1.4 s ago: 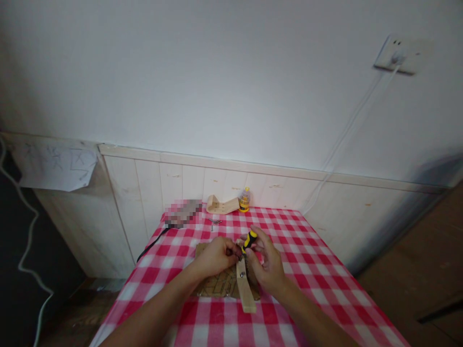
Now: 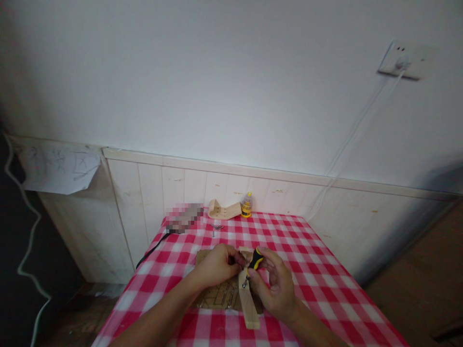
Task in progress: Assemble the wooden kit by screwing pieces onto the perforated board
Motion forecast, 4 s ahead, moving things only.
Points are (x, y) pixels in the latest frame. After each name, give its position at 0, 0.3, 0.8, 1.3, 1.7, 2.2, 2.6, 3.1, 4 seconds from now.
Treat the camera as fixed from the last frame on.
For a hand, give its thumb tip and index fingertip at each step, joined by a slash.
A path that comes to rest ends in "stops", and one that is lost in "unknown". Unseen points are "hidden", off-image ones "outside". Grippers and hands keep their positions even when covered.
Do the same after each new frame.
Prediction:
yellow and black screwdriver: (255, 261) (253, 265) (253, 264) (261, 247) (255, 247) (251, 247) (252, 250) (251, 251) (254, 264)
right hand: (253, 270)/(258, 248) (253, 274)/(257, 252) (252, 269)/(256, 250) (257, 252)/(266, 233) (254, 252)/(259, 233) (252, 254)/(254, 234) (251, 254)/(254, 236) (249, 255)/(252, 239) (257, 271)/(259, 249)

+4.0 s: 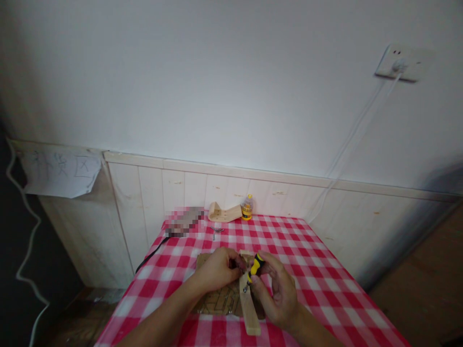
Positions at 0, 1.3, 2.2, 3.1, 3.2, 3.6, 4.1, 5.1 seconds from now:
yellow and black screwdriver: (255, 268) (260, 252) (255, 254) (256, 267) (257, 266) (254, 269) (255, 268) (253, 254)
right hand: (258, 275)/(260, 253) (257, 255)/(265, 237) (254, 258)/(257, 241) (257, 274)/(261, 252) (259, 273)/(261, 251) (255, 277)/(258, 254) (254, 273)/(257, 252) (255, 260)/(258, 241)

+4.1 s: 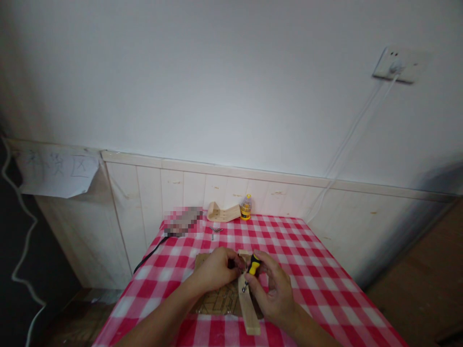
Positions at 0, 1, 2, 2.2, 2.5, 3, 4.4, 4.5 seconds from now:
yellow and black screwdriver: (253, 267) (252, 254) (259, 253) (256, 262) (253, 266) stops
right hand: (252, 272)/(256, 252) (253, 260)/(257, 240) (256, 259)/(263, 241) (255, 268)/(262, 247) (253, 273)/(257, 252) stops

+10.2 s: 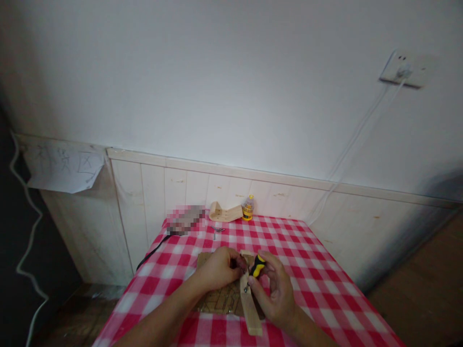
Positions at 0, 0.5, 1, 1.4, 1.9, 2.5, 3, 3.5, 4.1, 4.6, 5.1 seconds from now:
yellow and black screwdriver: (256, 268) (255, 270) (254, 270) (254, 271) (255, 269) (255, 269) (254, 271) (254, 270) (259, 250) (253, 254) (254, 253)
right hand: (255, 274)/(259, 252) (257, 279)/(259, 255) (256, 279)/(258, 257) (255, 279)/(258, 257) (256, 278)/(258, 256) (256, 280)/(259, 257) (256, 279)/(257, 259) (255, 278)/(257, 257) (258, 257)/(265, 238) (254, 260)/(255, 240) (253, 258)/(255, 241)

